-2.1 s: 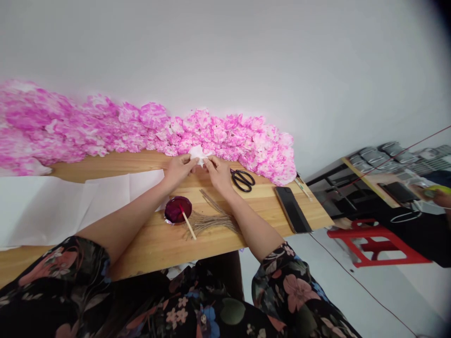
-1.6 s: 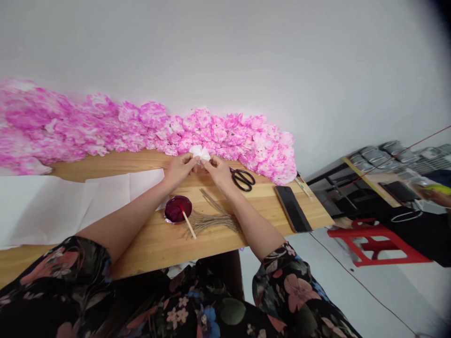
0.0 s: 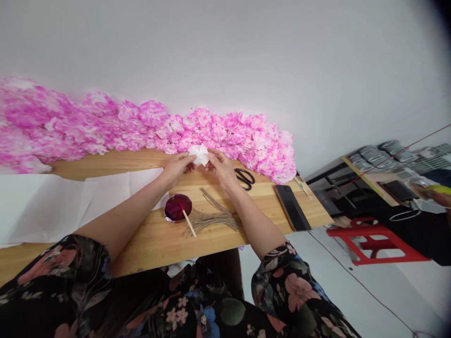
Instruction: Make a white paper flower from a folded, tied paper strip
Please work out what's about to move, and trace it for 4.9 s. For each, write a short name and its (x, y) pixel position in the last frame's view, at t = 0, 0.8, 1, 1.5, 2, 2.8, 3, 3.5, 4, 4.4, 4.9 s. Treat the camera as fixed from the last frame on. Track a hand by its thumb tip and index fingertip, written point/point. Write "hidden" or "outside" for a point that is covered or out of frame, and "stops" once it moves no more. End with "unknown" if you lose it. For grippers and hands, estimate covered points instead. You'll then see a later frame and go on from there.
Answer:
white folded paper flower: (199, 155) (200, 159) (201, 159) (203, 164) (202, 157) stops
right hand: (206, 154)/(206, 150) (203, 158)/(204, 162) (204, 156)/(204, 160) (204, 157)/(207, 163) (208, 154)/(207, 159) (209, 153)/(207, 158) (211, 151)/(207, 160) (208, 155)/(208, 161) (214, 149)/(209, 159) (207, 155)/(210, 163) (204, 158)/(206, 163)

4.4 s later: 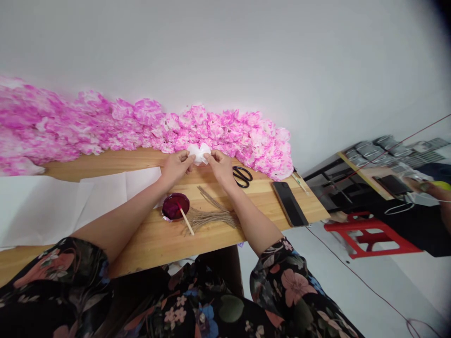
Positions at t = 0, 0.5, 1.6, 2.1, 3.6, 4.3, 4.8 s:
left hand: (197, 155)/(191, 164) (200, 158)/(192, 166) (190, 146)/(187, 162) (192, 148)/(188, 165) (199, 160)/(199, 162) (199, 160)/(200, 158) (189, 146)/(191, 147)
right hand: (204, 154)/(207, 161) (201, 156)/(203, 161) (219, 177)/(217, 189) (203, 157)/(201, 161) (202, 159)/(199, 164) (202, 161)/(200, 166) (205, 161)/(204, 164)

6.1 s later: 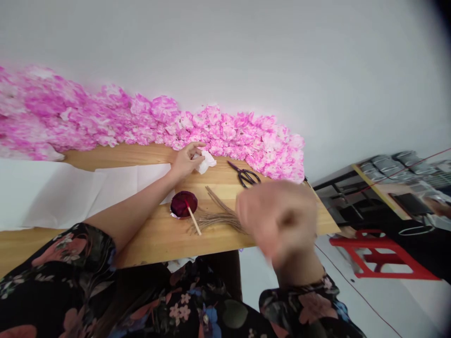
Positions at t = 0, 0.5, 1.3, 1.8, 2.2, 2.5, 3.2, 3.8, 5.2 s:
white folded paper flower: (206, 161) (205, 164) (212, 167) (209, 165) (208, 166) (208, 167) (207, 170) stops
left hand: (204, 159)/(204, 146) (208, 163)/(211, 150) (213, 162)/(212, 163) (211, 161)/(209, 162) stops
right hand: (234, 218)/(233, 212) (209, 162)/(208, 164) (215, 158)/(217, 167) (214, 158)/(212, 166) (213, 161)/(207, 161) (213, 162)/(209, 162) (213, 163)/(210, 166) stops

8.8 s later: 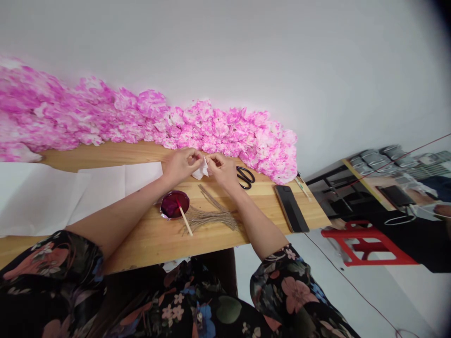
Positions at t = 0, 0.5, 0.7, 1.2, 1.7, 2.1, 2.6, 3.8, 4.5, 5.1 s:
white folded paper flower: (201, 168) (202, 154) (200, 155) (194, 154) (194, 153) (198, 156) (200, 159) stops
left hand: (202, 160)/(201, 162) (196, 146)/(198, 146) (200, 154)/(198, 146) (191, 153)/(190, 144) (190, 154)/(190, 145) (193, 155)/(194, 145) (196, 158)/(199, 146) (197, 159)/(200, 148) (197, 160)/(201, 149) (202, 161)/(201, 150)
right hand: (206, 158)/(204, 163) (212, 154)/(211, 157) (210, 156)/(208, 160) (215, 210)/(201, 221) unknown

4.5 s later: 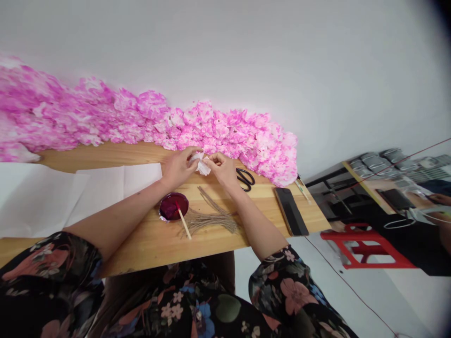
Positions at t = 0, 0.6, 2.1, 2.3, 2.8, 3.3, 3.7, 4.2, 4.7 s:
left hand: (197, 161)/(201, 151) (202, 163)/(201, 151) (197, 162)/(201, 151) (198, 162)/(201, 151) (199, 162)/(201, 153) (201, 163)/(201, 159) stops
right hand: (203, 158)/(207, 164) (204, 159)/(202, 160) (209, 154)/(207, 161) (205, 158)/(205, 162) (204, 160)/(202, 162) (203, 161)/(202, 163) (204, 159)/(201, 163) (213, 154)/(201, 156) (225, 200)/(214, 202)

